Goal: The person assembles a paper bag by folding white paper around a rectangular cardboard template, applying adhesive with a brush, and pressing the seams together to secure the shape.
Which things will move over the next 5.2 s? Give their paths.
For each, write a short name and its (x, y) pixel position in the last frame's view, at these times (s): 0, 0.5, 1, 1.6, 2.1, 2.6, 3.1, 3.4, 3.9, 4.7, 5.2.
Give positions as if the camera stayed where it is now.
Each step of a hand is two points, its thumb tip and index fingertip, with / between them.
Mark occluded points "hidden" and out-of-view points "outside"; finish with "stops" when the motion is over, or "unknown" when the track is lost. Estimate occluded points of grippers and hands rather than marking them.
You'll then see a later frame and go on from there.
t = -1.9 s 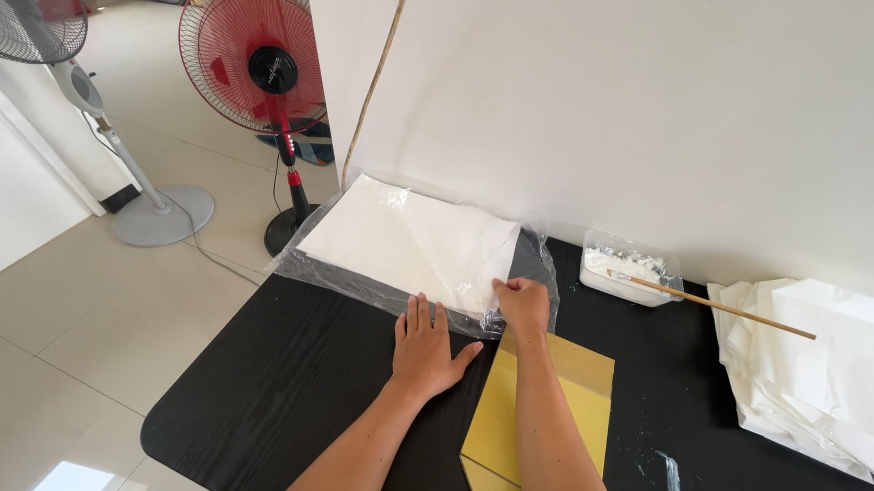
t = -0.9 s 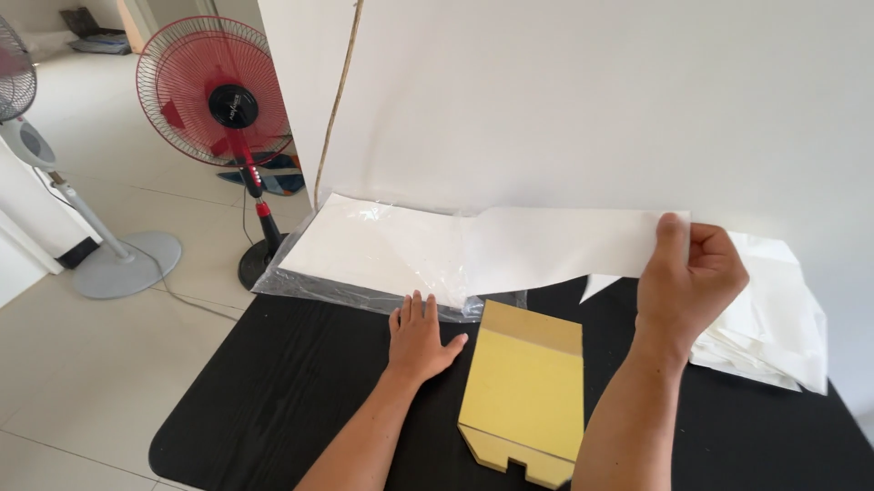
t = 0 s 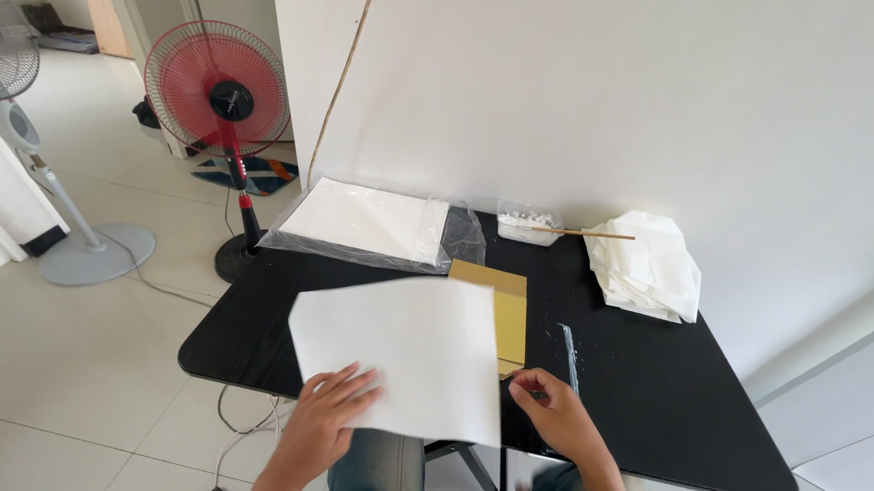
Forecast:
white paper sheet: (399, 357) (346, 375) (397, 360) (441, 367) stops
yellow cardboard template: (500, 311) (484, 316) (468, 310) (471, 332) (461, 336) (461, 330) (459, 321) (461, 319) stops
left hand: (343, 416)/(382, 389) (290, 431)/(327, 399) (377, 404)/(412, 384) (396, 385)/(379, 350) (401, 381)/(395, 348) (423, 386)/(418, 347) (423, 380)/(398, 330) (422, 384)/(417, 358) (421, 384)/(416, 361) (319, 387)/(324, 395) (366, 317)/(346, 299)
right hand: (513, 385)/(508, 386) (506, 356)/(499, 354) (497, 349)/(488, 345) (495, 379)/(488, 376) (488, 384)/(483, 387) (487, 380)/(483, 374) (498, 357)/(500, 343) (518, 284)/(516, 279) (495, 329)/(514, 300) (472, 388)/(492, 366) (476, 398)/(473, 377)

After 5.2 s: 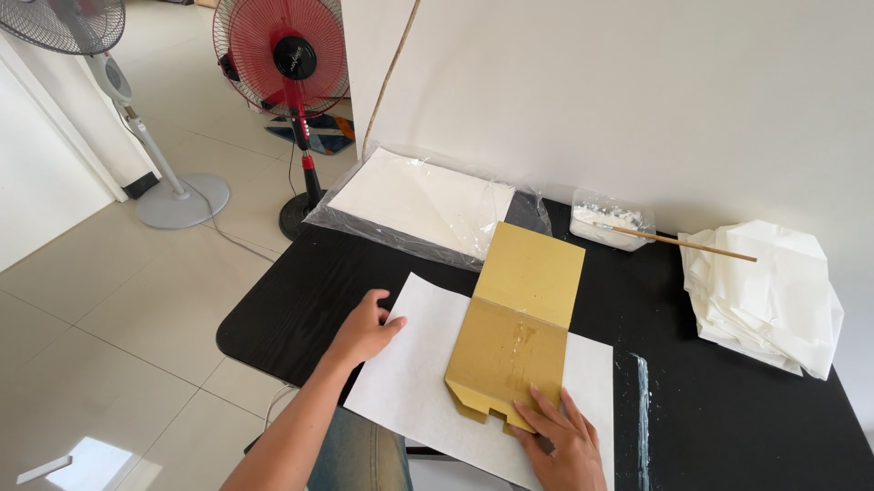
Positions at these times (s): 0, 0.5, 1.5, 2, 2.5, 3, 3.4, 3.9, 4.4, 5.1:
white paper sheet: (485, 382) (497, 381) (498, 371) (491, 378) (495, 384) (498, 384) (499, 380) (495, 380) (495, 378) (517, 385)
left hand: (403, 320)/(385, 294) (419, 309)/(409, 285) (416, 300)/(409, 277) (407, 300)/(402, 281) (424, 294)/(401, 304) (429, 287)/(413, 301) (429, 284)/(401, 292) (427, 286)/(400, 292) (429, 285)/(400, 292) (485, 290)/(475, 307)
right hand: (516, 429)/(516, 402) (523, 419)/(518, 407) (521, 416)/(523, 436) (516, 442)/(513, 427) (503, 428)/(516, 377) (522, 418)/(511, 400) (522, 414)/(517, 404) (518, 416)/(509, 406) (499, 428)/(509, 404) (497, 423)/(505, 404)

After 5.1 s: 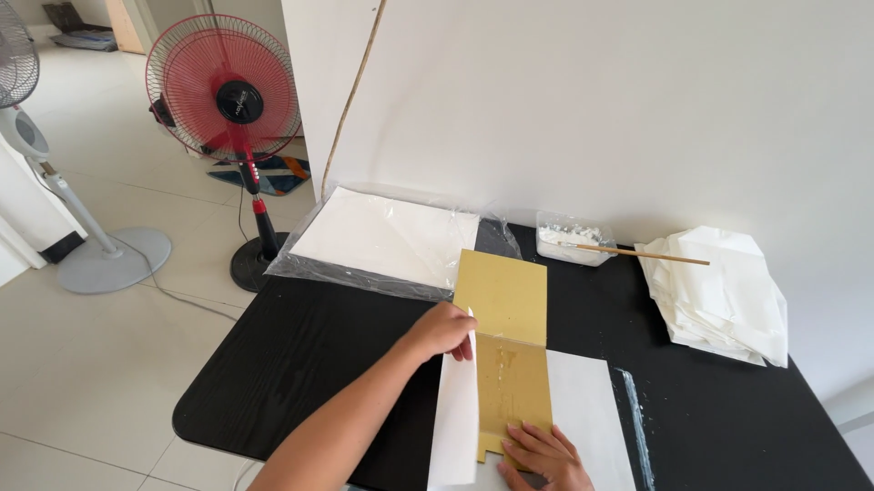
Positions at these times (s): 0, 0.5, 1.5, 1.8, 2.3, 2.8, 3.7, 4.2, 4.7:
left hand: (472, 326)/(465, 346) (485, 346)/(471, 354) (475, 390)/(488, 363) (483, 403)/(482, 365) outside/(465, 462) outside (474, 439)/(496, 351) (473, 442)/(494, 354) (474, 450)/(501, 356)
right hand: (502, 465)/(505, 442) (501, 466)/(508, 438) (500, 473)/(501, 420) (502, 471)/(487, 440) (498, 470)/(487, 439) (504, 473)/(491, 440) (510, 480)/(514, 448) unknown

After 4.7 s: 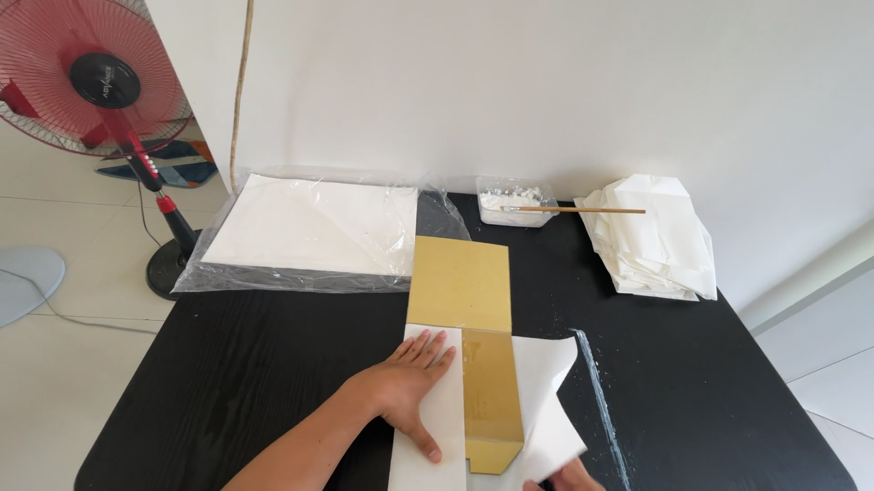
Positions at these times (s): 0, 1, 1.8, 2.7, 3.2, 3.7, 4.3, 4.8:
left hand: (436, 463)/(454, 346) (459, 430)/(453, 335) (472, 411)/(468, 346) (466, 426)/(463, 347) (468, 421)/(459, 340) (467, 422)/(464, 341) (465, 389)/(457, 336) (467, 388)/(459, 335)
right hand: (524, 481)/(519, 454) (561, 383)/(537, 370) (482, 407)/(491, 373) (505, 395)/(504, 358) (502, 394)/(501, 353) (501, 396)/(500, 355) (507, 434)/(505, 388) outside/(520, 470)

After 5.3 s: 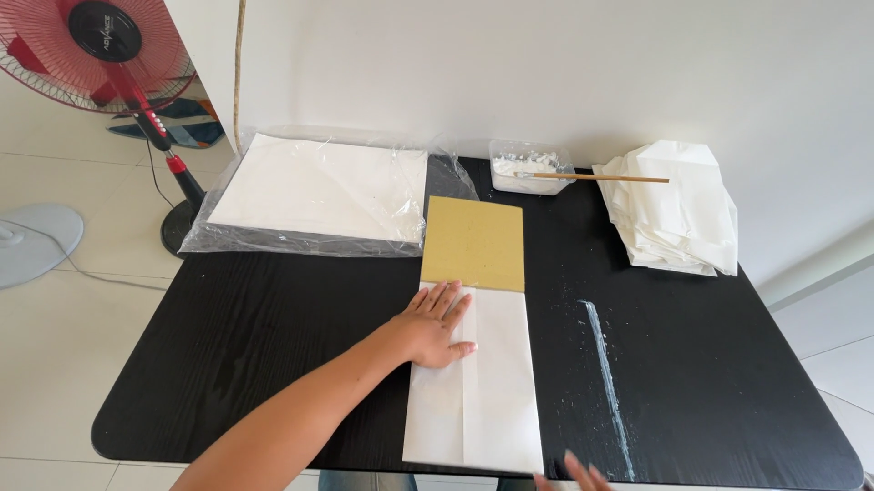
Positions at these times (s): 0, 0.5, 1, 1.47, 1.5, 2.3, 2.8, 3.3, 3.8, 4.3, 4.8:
white paper sheet: (472, 371) (472, 371) (472, 371) (479, 365) (481, 368) (509, 372) (501, 365) stops
left hand: (476, 346)/(467, 299) (472, 337)/(467, 290) (472, 338)/(468, 291) (468, 332)/(462, 282) (467, 334)/(461, 283) (554, 306)/(549, 264) (552, 320)/(563, 299) (548, 328)/(553, 316) (544, 336)/(555, 321) stops

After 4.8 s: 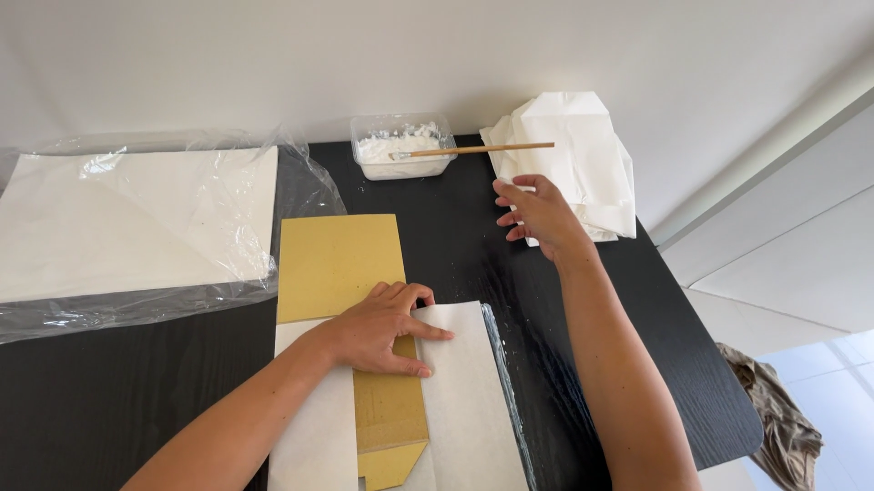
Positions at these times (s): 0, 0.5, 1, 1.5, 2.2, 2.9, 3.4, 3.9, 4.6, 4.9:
wooden-handled glue brush: (472, 150) (472, 150) (472, 150) (471, 137) (508, 138) (601, 398) (571, 394) (582, 410) (559, 420) (547, 392)
right hand: (498, 183)/(519, 186) (487, 162)/(491, 181) (487, 131)/(490, 153) (486, 120)/(475, 129) (530, 131)/(518, 133) (636, 424)/(626, 407) (586, 415)/(583, 397) (595, 444)/(590, 421) (574, 453)/(568, 425) (562, 426)/(555, 402)

